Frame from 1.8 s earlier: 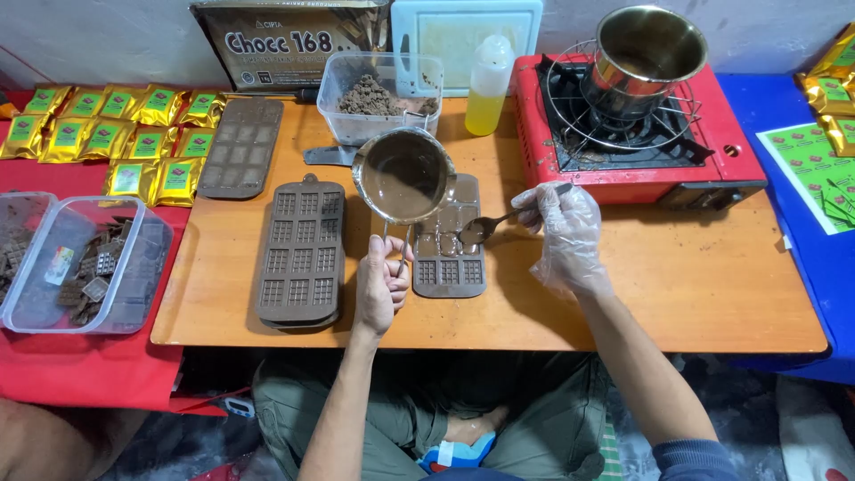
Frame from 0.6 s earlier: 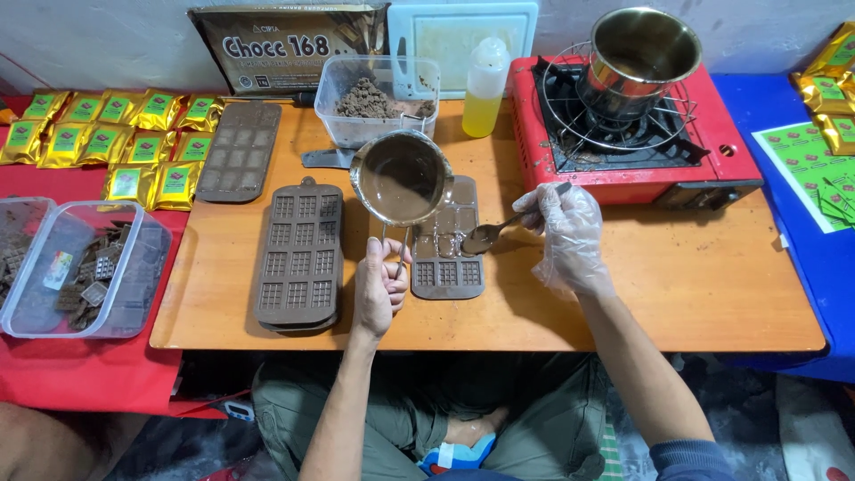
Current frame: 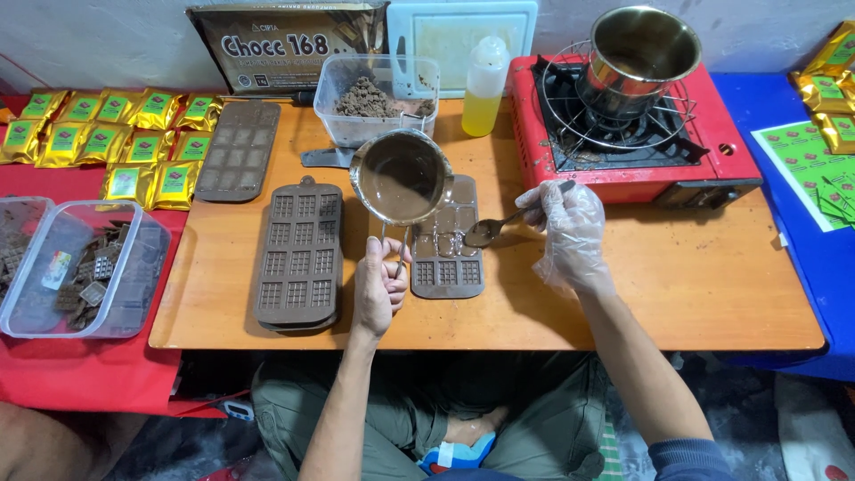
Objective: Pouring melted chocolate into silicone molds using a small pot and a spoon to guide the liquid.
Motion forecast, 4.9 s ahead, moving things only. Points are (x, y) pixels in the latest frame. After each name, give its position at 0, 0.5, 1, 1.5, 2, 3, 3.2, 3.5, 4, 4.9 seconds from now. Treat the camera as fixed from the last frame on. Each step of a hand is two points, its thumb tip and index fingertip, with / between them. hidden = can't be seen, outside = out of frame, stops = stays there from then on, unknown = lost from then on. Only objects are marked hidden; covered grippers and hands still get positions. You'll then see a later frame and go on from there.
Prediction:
metal spoon: (516, 215) (517, 211) (517, 209) (518, 208) (491, 221) (490, 216) stops
right hand: (545, 181)/(526, 197) (546, 180)/(527, 195) (545, 178)/(526, 195) (551, 176)/(535, 193) (514, 191)/(497, 208) (507, 191)/(494, 204) (510, 190)/(495, 202) (513, 187)/(498, 201) (518, 184)/(501, 199) (509, 190)/(493, 207)

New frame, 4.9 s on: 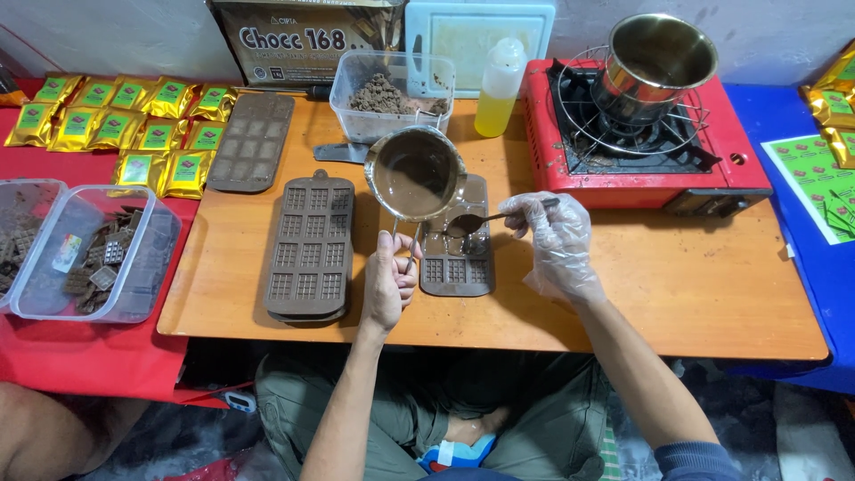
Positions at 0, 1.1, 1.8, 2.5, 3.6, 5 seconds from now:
metal spoon: (501, 215) (506, 217) (511, 209) (471, 186) (480, 214) (474, 209)
right hand: (523, 191)/(507, 207) (531, 192)/(516, 205) (556, 179)/(549, 192) (489, 161)/(475, 176) (508, 176)/(495, 195) (493, 184)/(479, 197)

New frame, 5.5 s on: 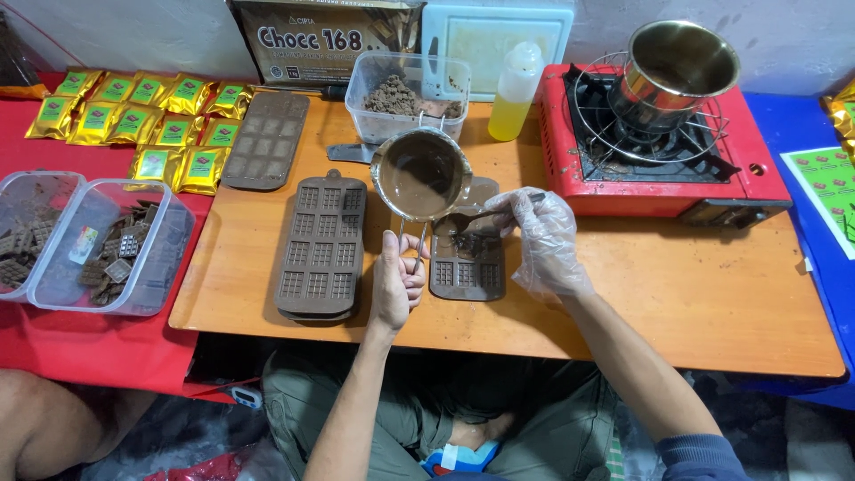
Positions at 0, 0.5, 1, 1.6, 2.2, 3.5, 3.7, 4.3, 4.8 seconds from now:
metal spoon: (488, 214) (489, 213) (489, 223) (491, 226) (502, 217) (466, 203) (466, 201) (468, 194) (471, 195)
right hand: (505, 188)/(491, 202) (512, 188)/(495, 200) (507, 194)/(489, 210) (512, 197)/(495, 211) (543, 181)/(531, 197) (456, 201)/(452, 203) (464, 194)/(458, 201) (482, 168)/(471, 186) (499, 164)/(487, 182)

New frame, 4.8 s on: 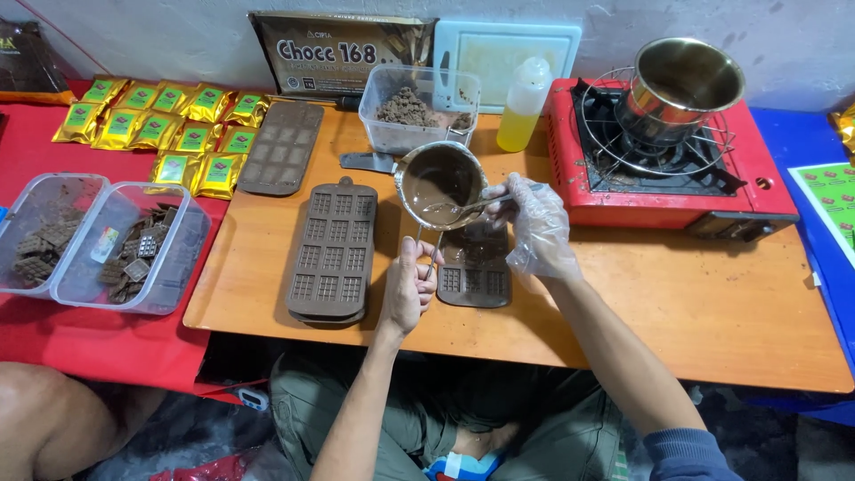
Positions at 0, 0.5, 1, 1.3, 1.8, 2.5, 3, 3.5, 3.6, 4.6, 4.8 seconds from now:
small steel melting pot with wire handle: (442, 186) (437, 184) (427, 183) stops
metal spoon: (481, 203) (496, 222) (500, 247) (497, 251) (492, 254) (490, 265) (488, 263) (485, 266) stops
right hand: (509, 174)/(497, 191) (528, 183)/(521, 200) (525, 201)/(513, 226) (517, 206)/(504, 231) (508, 209)/(492, 236) (497, 239)/(490, 259) (493, 245)/(487, 260) (488, 254)/(482, 264) (489, 252)/(482, 262) (478, 256)/(478, 263) (476, 257)/(480, 266)

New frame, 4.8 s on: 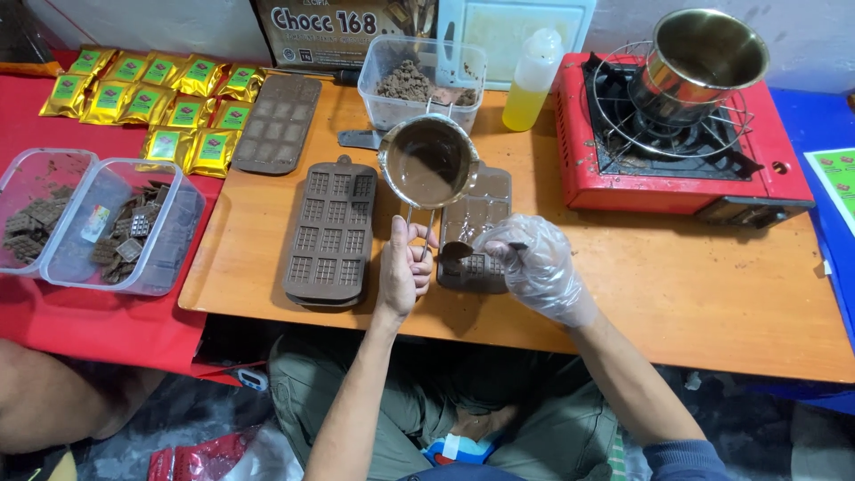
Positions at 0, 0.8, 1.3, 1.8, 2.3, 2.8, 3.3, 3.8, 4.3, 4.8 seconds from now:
metal spoon: (484, 250) (488, 254) (488, 252) (485, 248) (492, 247) (488, 249) (490, 248) (491, 250) (517, 228) (507, 260)
right hand: (480, 241)/(484, 249) (491, 241)/(487, 254) (494, 234)/(491, 250) (491, 233)/(486, 243) (498, 231)/(494, 244) (497, 231)/(491, 247) (497, 231)/(494, 245) (504, 231)/(493, 247) (556, 192)/(520, 221) (517, 251)/(505, 256)

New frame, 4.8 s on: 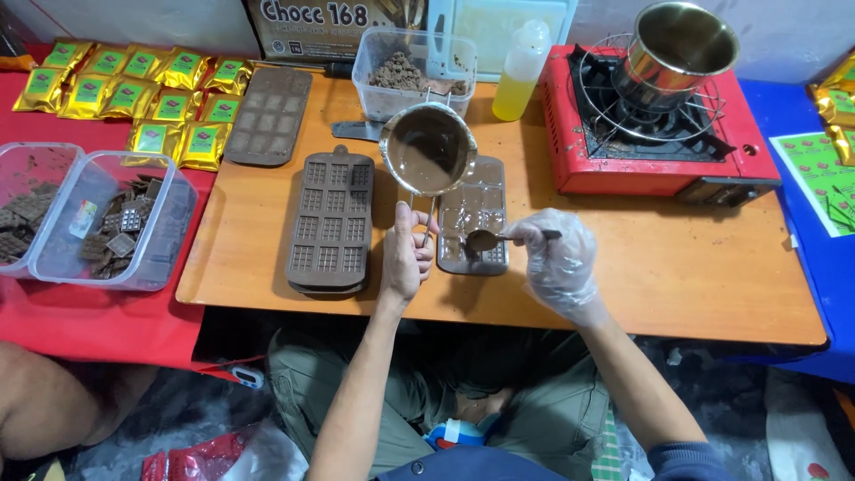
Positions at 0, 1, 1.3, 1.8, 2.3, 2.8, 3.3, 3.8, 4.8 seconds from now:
small steel melting pot with wire handle: (427, 150) (440, 151) (446, 154) (443, 154) (433, 150) stops
metal spoon: (512, 238) (483, 164) (489, 166) (493, 176) (520, 221) (520, 240) stops
right hand: (523, 227)/(509, 235) (502, 135)/(489, 159) (514, 130)/(495, 154) (523, 138)/(510, 157) (548, 183)/(528, 210) (537, 230)/(527, 241) (521, 236)/(519, 243) stops

